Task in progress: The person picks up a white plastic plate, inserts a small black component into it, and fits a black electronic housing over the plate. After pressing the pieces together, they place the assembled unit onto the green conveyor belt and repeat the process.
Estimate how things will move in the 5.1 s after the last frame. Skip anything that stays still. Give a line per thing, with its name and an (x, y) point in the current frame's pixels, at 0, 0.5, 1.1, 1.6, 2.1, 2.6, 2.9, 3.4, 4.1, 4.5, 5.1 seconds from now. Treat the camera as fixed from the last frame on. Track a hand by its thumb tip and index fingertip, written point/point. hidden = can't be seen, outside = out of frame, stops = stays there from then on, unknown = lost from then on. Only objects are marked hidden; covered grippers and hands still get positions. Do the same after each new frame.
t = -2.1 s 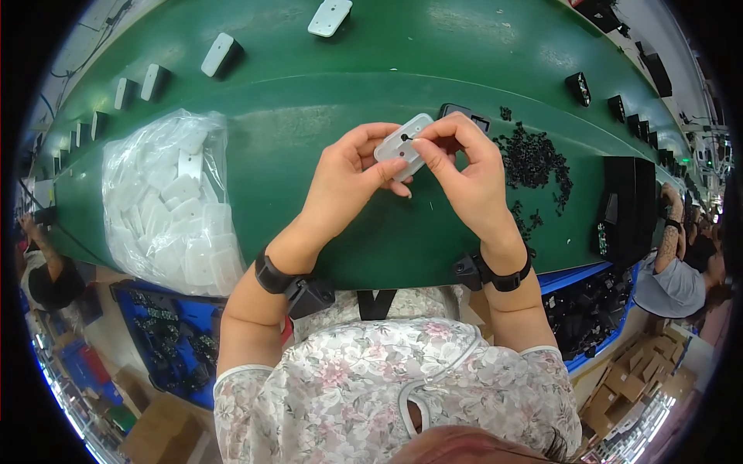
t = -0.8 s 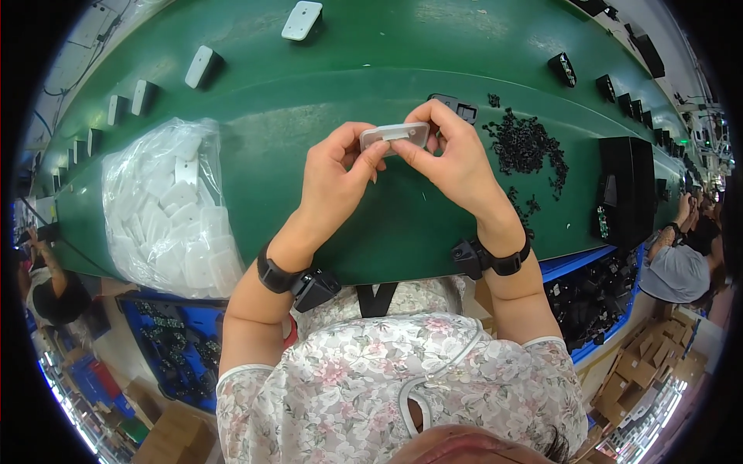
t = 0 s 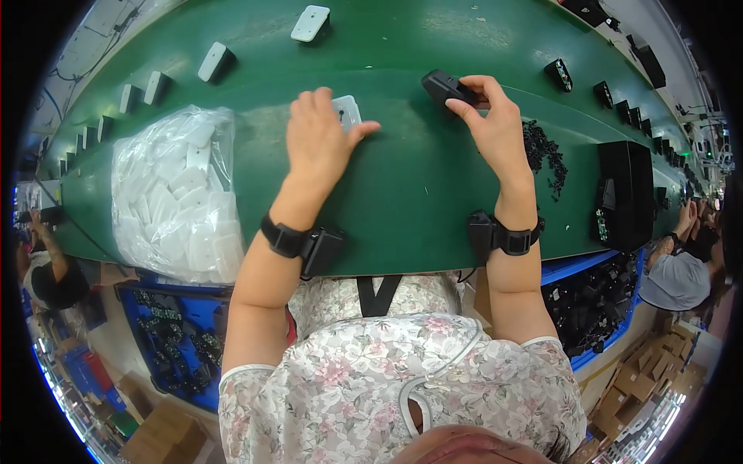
white plastic plate: (344, 114) (374, 120) (375, 113) (377, 108) (408, 111) (367, 27) (364, 30) (346, 34) stops
black electronic housing: (448, 90) (392, 110) (382, 120) (381, 90) (431, 103) (375, 38) (371, 40) (356, 43) stops
left hand: (365, 121)/(327, 89) (349, 124)/(371, 81) (336, 135)/(375, 108) (375, 113)/(372, 91) (387, 106)/(384, 99) (360, 22)/(353, 33) (347, 27)/(328, 35) (245, 155)/(241, 151) (254, 168)/(236, 153) (207, 170)/(185, 165) (234, 241)/(184, 201)
right hand: (452, 106)/(463, 83) (404, 120)/(409, 94) (390, 134)/(390, 108) (405, 105)/(402, 84) (411, 107)/(416, 90) (482, 95)/(490, 84) (488, 105)/(494, 102) (507, 95)/(511, 94) (492, 83)/(494, 84) stops

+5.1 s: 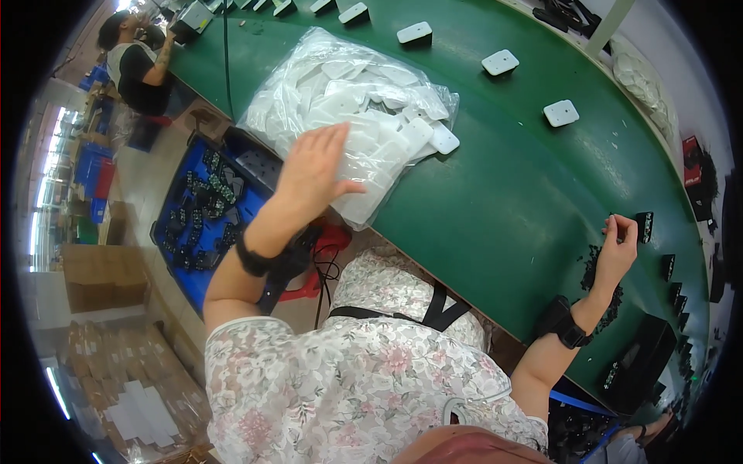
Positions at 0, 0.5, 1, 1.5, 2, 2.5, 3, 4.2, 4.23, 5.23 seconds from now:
clear bag of white plates: (345, 119) (347, 102) (345, 113) (343, 107) stops
white plastic plate: hidden hidden hidden hidden (464, 124) (491, 138) (505, 118) (556, 205) stops
small black component: (611, 215) (607, 211) (610, 214) (606, 215) (607, 214) (602, 211) (589, 199) (564, 210) stops
left hand: (362, 186)/(351, 121) (306, 127)/(305, 115) (368, 210)/(363, 188) (413, 152)/(412, 110) (473, 184)/(498, 168) (476, 136)/(495, 124) (494, 120)/(501, 112) (548, 211)/(557, 197) (548, 211)/(557, 193) (552, 205)/(553, 205)
right hand: (615, 216)/(614, 218) (612, 214)/(611, 216) (613, 217)/(613, 218) (610, 218)/(610, 218) (610, 219)/(610, 220) (607, 214)/(610, 215) (589, 203)/(591, 203) (564, 217)/(564, 219) (566, 217)/(565, 219) (573, 214)/(583, 213)

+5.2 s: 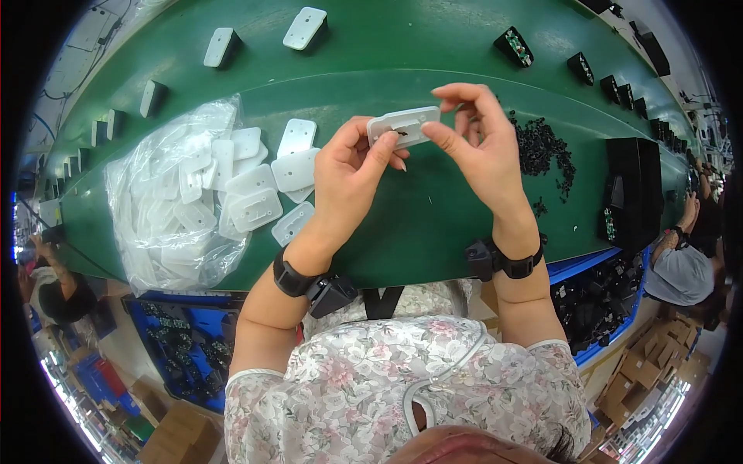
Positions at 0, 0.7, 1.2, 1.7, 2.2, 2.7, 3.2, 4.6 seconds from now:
white plastic plate: (403, 128) (387, 131) (395, 142) (413, 138) (416, 133) (419, 127) (424, 139) (366, 21)
small black component: (399, 131) (379, 124) (399, 130) (420, 137) hidden hidden hidden hidden
black electronic housing: (514, 48) (514, 48) (459, 53) (436, 110) (417, 144) (420, 117) (460, 144) (376, 32)
left hand: (391, 135)/(395, 130) (359, 117)/(362, 109) (401, 156)/(386, 116) (378, 132)/(391, 91) (370, 154)/(406, 127) (394, 131)/(401, 103) (392, 130)/(392, 114) (286, 87)/(274, 86)
right hand: (426, 121)/(439, 108) (427, 90)/(443, 70) (468, 53)/(473, 32) (450, 122)/(450, 88) (429, 153)/(422, 122) (434, 106)/(421, 91) (427, 144)/(431, 111) (525, 133)/(531, 132)

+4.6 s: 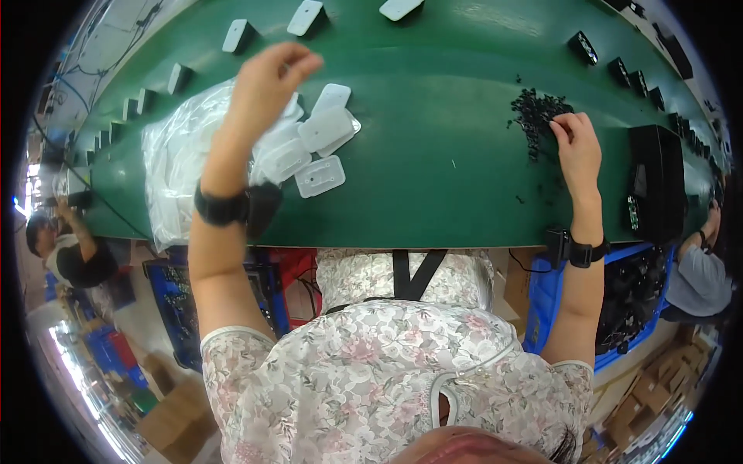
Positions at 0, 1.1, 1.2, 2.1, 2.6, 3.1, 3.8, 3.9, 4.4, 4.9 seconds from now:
white plastic plate: (325, 128) (428, 100) (427, 99) (440, 122) (437, 92) (444, 96) (460, 114) (462, 110) (444, 115) (458, 99)
small black component: hidden (442, 104) (438, 105) (443, 115) (437, 116) (440, 116) (439, 119) (439, 120) (418, 115) (443, 105)
black electronic housing: (583, 49) (583, 49) (583, 49) (583, 49) (583, 49) (583, 49) (583, 49) (583, 49) (569, 44) (500, 82)
left hand: (319, 61)/(308, 62) (426, 112)/(420, 94) (427, 113)/(423, 94) (434, 125)/(433, 120) (426, 116)/(428, 99) (437, 121)/(435, 117) (437, 128)/(439, 123) (432, 117)/(437, 109) (405, 96)/(406, 83) (426, 124)/(428, 79)
right hand: (555, 122)/(560, 121) (454, 95)/(454, 93) (452, 99)/(452, 98) (459, 118)/(456, 105) (454, 122)/(460, 119) (452, 120)/(460, 120) (453, 130)/(470, 122) (451, 124)/(468, 118) (557, 41)/(567, 22) (496, 88)/(498, 59)

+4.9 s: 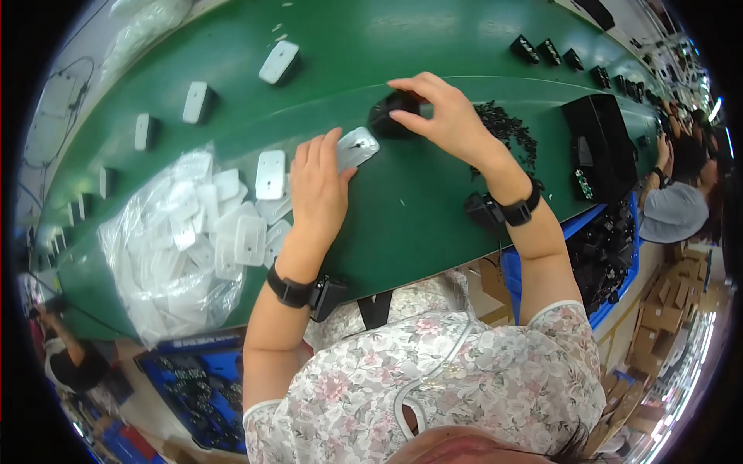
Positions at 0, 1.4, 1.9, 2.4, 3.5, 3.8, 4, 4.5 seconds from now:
white plastic plate: (354, 148) hidden (346, 66) (315, 67) stops
black electronic housing: (394, 114) (356, 146) (351, 78) (326, 76) stops
white plastic plate: (271, 175) (271, 175) hidden hidden (355, 168) (358, 174) (352, 155) (358, 148)
left hand: (346, 167)/(335, 129) (346, 176)/(342, 133) (323, 63)/(323, 64) (282, 60)/(273, 65) (343, 159)/(345, 147) (348, 169)/(352, 156) (349, 172)/(340, 140) (352, 171)/(352, 162)
right hand: (398, 115)/(395, 86) (373, 143)/(354, 124) (431, 92)/(439, 81) (430, 86)/(436, 85) (361, 150)/(365, 148) (364, 161)/(363, 156) (368, 160)/(368, 153) (366, 160)/(371, 158)

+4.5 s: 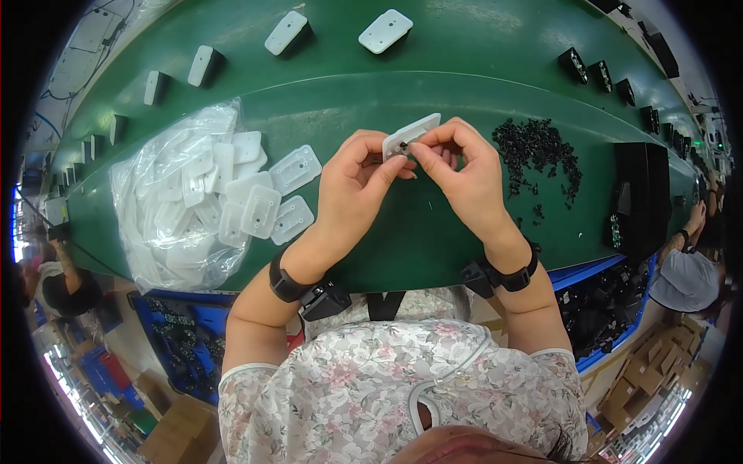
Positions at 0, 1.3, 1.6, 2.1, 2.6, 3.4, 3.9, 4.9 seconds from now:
white plastic plate: (411, 133) (395, 148) (406, 147) (425, 144) (426, 136) (427, 123) (474, 103) (426, 23)
small black component: (403, 146) (389, 141) (402, 141) (425, 141) hidden hidden hidden hidden
black electronic housing: (572, 65) hidden (554, 52) (482, 98) (420, 144) (432, 110) (491, 114) (433, 36)
left hand: (399, 156)/(401, 147) (376, 130)/(368, 117) (418, 163)/(386, 111) (394, 153)/(425, 115) (367, 150)/(409, 121) (409, 123)/(409, 98) (450, 92)/(444, 85) (372, 40)/(361, 40)
right hand: (416, 149)/(422, 148) (539, 62)/(550, 36) (544, 57)/(551, 37) (491, 107)/(488, 77) (439, 152)/(426, 124) (439, 126)/(432, 90) (499, 121)/(508, 94) (530, 130)/(538, 130)

